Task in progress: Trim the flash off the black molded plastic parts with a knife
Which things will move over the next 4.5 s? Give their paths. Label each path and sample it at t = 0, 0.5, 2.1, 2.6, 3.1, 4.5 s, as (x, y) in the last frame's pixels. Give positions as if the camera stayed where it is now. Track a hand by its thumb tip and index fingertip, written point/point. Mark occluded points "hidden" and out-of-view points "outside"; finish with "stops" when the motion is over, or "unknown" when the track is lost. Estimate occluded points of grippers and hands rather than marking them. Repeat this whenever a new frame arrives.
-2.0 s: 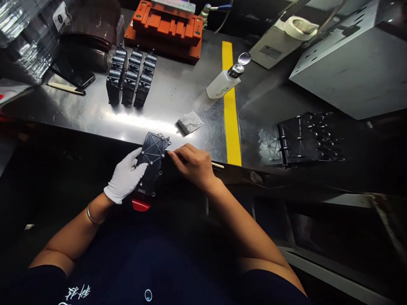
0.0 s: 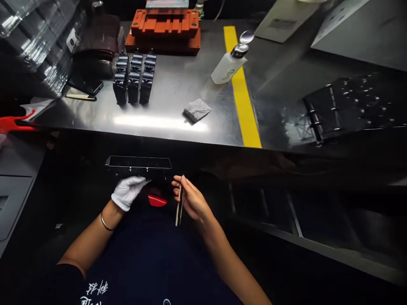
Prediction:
black molded plastic part: (139, 167) (137, 178) hidden hidden (119, 172) (133, 165)
slim trimming knife: (180, 202) (165, 196) (162, 183) (163, 182) (163, 183) (171, 199)
left hand: (143, 178)/(141, 174) (130, 176)/(131, 167) unknown
right hand: (178, 177)/(172, 179) (155, 188)/(150, 185) (153, 177)/(151, 176) (155, 175)/(153, 175) (158, 176)/(156, 178) (158, 199)/(152, 196)

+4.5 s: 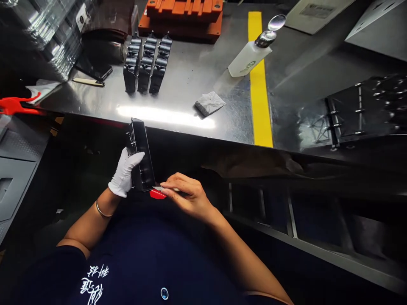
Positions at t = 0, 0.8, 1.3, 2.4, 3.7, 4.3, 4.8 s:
black molded plastic part: (141, 155) (143, 188) (143, 198) (157, 169) (152, 173) (150, 183) (156, 193)
slim trimming knife: (177, 191) (203, 161) (200, 157) (202, 171) (204, 178) (202, 182) (199, 194)
left hand: (143, 153)/(140, 150) (147, 184)/(157, 177) (145, 196)/(160, 195) (156, 184)/(142, 158) (150, 182)/(141, 163) (148, 192)/(147, 180) (147, 193)/(150, 181)
right hand: (163, 190)/(158, 187) (186, 167)/(181, 163) (180, 172)/(177, 169) (178, 174)/(184, 168) (192, 176)/(188, 182) (179, 179)/(182, 187) (185, 200)/(210, 207)

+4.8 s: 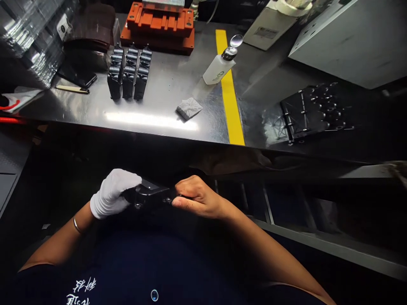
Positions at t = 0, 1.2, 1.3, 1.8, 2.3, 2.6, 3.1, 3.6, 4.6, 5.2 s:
black molded plastic part: (146, 196) (147, 185) (145, 185) (132, 165) (139, 173) (139, 175) (137, 171) stops
slim trimming knife: (184, 193) (188, 182) (176, 183) (161, 177) (169, 174) (174, 170) (175, 177) (173, 196) (173, 195) (176, 191)
left hand: (138, 196)/(139, 185) (141, 202)/(147, 173) (141, 202)/(148, 171) (136, 166)/(141, 162) (138, 168)/(146, 165) (138, 172)/(145, 169) (136, 171)/(142, 168) (142, 188)/(146, 177) (141, 188)/(145, 169) (140, 183)/(144, 169)
right hand: (172, 200)/(195, 204) (169, 197)/(178, 194) (159, 189)/(169, 189) (151, 174)/(153, 181) (160, 171)/(160, 172) (168, 164)/(167, 167) (163, 174)/(162, 175) (161, 223)/(166, 207) (157, 218)/(172, 203) (157, 208)/(170, 196)

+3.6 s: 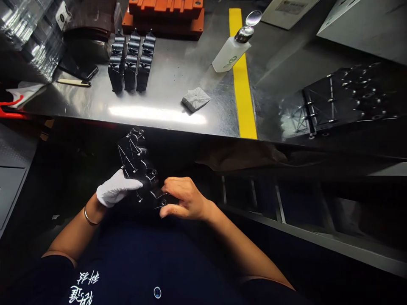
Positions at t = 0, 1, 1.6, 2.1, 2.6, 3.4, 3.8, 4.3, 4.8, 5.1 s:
black molded plastic part: (140, 166) (138, 166) (138, 168) (140, 171) (150, 176) (139, 167) (133, 165) (135, 167) (140, 171) (143, 175)
slim trimming knife: (175, 191) (176, 191) (179, 187) (181, 181) (197, 167) (175, 170) (176, 171) (175, 173) (185, 161) (187, 157)
left hand: (143, 183)/(148, 172) (142, 183)/(147, 164) (141, 179)/(146, 164) (140, 171)/(151, 169) (142, 175)/(146, 178) (139, 164)/(146, 158) (133, 173)/(139, 165) (139, 175)/(148, 164) (137, 169)/(145, 161) (138, 169)/(145, 164)
right hand: (161, 219)/(169, 203) (158, 214)/(174, 199) (158, 203)/(173, 192) (159, 195)/(175, 195) (179, 172)/(176, 154) (163, 164)/(162, 168) (165, 164)/(162, 168) (153, 187)/(169, 184) (166, 163)/(168, 167) (163, 168)/(173, 171)

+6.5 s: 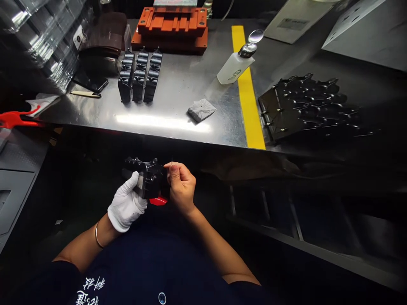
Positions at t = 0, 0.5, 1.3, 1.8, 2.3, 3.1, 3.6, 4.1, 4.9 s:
black molded plastic part: (145, 177) (140, 176) (139, 175) (145, 179) (143, 179) (141, 178) (137, 176) (121, 170) (130, 172)
slim trimming knife: (176, 173) (180, 184) (178, 182) (181, 182) (185, 186) (183, 184) (183, 169) (177, 188) (187, 179)
left hand: (136, 176)/(142, 165) (136, 177)/(143, 167) (138, 177)/(149, 165) (140, 178)/(148, 166) (141, 179)/(150, 168) (143, 179)/(150, 171) (139, 182)/(138, 178) (142, 181)/(134, 162) (144, 177)/(142, 177)
right hand: (171, 166)/(162, 169) (166, 180)/(160, 180) (165, 177)/(161, 183) (171, 177)/(166, 181) (171, 183)/(167, 185) (170, 178)/(164, 180) (175, 161)/(168, 165) (163, 183)/(162, 195) (174, 173)/(169, 171)

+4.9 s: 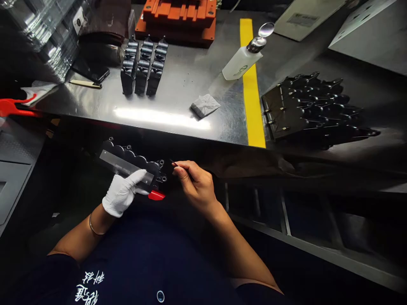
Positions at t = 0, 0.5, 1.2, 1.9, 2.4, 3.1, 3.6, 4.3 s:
black molded plastic part: (132, 166) (127, 165) (143, 171) (144, 167) (161, 172) (152, 199) stops
slim trimming knife: (189, 174) (189, 182) (197, 179) (192, 196) (183, 178) (179, 182) (179, 188) (179, 188)
left hand: (146, 171)/(144, 171) (146, 179)/(145, 173) (153, 172)/(154, 170) (146, 169)/(152, 171) (150, 172)/(149, 168) (156, 178)/(154, 186) stops
right hand: (176, 168)/(172, 166) (166, 173)/(165, 177) (170, 186)/(175, 189) (176, 210)/(182, 209) (159, 180)/(164, 159) (167, 182)/(160, 181) (170, 190)/(157, 180) (168, 189)/(157, 184)

